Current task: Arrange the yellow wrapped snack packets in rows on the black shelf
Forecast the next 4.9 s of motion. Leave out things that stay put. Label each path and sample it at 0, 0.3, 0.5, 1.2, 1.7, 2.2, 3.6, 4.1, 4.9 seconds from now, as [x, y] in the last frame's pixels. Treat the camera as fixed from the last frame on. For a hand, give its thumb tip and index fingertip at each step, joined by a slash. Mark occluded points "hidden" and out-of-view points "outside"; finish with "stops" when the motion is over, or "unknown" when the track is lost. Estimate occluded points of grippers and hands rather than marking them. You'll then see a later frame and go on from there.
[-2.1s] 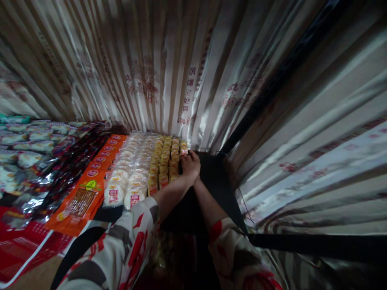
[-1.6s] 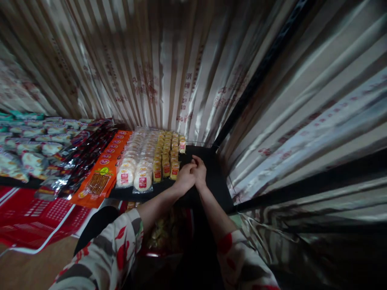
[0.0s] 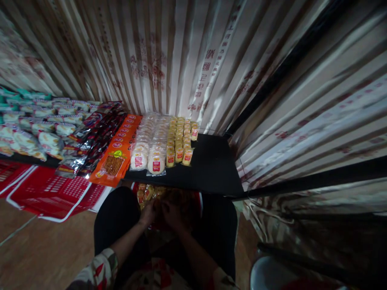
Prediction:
yellow wrapped snack packet: hidden [158, 202] [158, 203] [169, 199] [169, 200] [187, 182] [197, 136] [195, 138] [195, 139]
right hand: [164, 206]/[159, 202] [166, 203]/[162, 198] [166, 202]/[165, 195] [178, 202]/[178, 196] [174, 207]/[172, 199] [190, 188]/[190, 183] [197, 143]/[195, 139] [197, 141]/[195, 138] [214, 152]/[216, 143]

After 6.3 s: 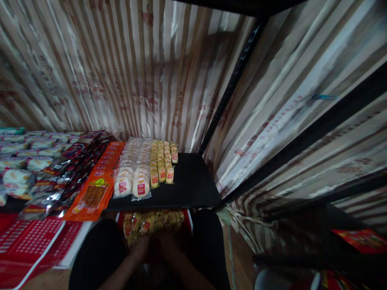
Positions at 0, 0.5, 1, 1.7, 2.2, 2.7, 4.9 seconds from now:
yellow wrapped snack packet: hidden [149, 228] [149, 225] [159, 215] [181, 190] [181, 164] [175, 160]
left hand: [151, 245]/[154, 239] [149, 241]/[150, 237] [149, 218]/[146, 221] [159, 214]/[156, 214] [176, 194]/[174, 190] [187, 172]/[183, 168] [189, 179]/[189, 171]

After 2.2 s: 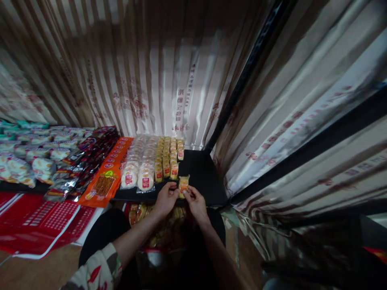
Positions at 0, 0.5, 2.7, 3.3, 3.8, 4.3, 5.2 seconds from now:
yellow wrapped snack packet: [184, 186] [186, 161] [181, 157] stops
left hand: [178, 190]/[177, 186] [191, 170]/[188, 165] [194, 177]/[194, 168] [156, 220]/[162, 217] [161, 208]/[163, 207] [160, 208]/[163, 207] [160, 205]/[165, 203]
right hand: [184, 191]/[184, 187] [187, 166]/[187, 166] [187, 176]/[185, 169] [163, 216]/[157, 213] [161, 208]/[158, 206] [162, 211]/[158, 208] [167, 214]/[164, 203]

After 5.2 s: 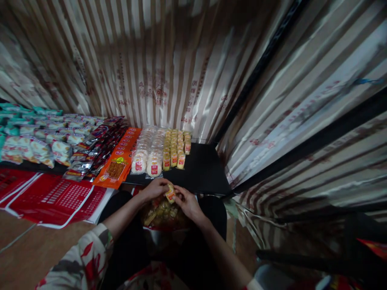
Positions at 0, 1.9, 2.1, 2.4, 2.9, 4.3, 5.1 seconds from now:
yellow wrapped snack packet: [171, 193] [188, 151] stops
yellow wrapped snack packet: hidden hidden hidden hidden hidden [159, 200] [175, 195]

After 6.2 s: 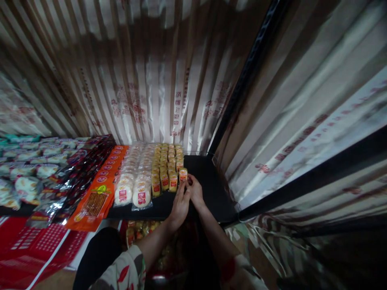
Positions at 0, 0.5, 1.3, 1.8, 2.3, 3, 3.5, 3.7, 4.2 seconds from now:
right hand: [185, 181]/[185, 176] [183, 177]/[183, 173] [186, 172]/[186, 169] [187, 165]/[180, 164] [187, 162]/[181, 159] [188, 153]/[182, 151] [187, 150]/[181, 149] [184, 149]/[177, 150] [194, 155]/[187, 154]

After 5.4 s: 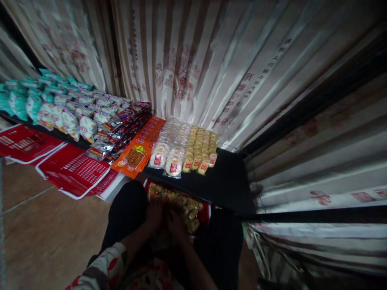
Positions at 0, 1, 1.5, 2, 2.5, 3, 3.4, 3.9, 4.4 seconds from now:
yellow wrapped snack packet: hidden [176, 213] [180, 220] [179, 216] [192, 218] [196, 210] [204, 208] [208, 201] [220, 182]
right hand: [167, 215]/[164, 210] [180, 215]/[177, 210] [179, 224]/[179, 213] [187, 223]/[185, 211] [204, 216]/[205, 207] [198, 215]/[198, 208] [206, 212]/[204, 202] [211, 204]/[211, 195] [221, 185]/[222, 178]

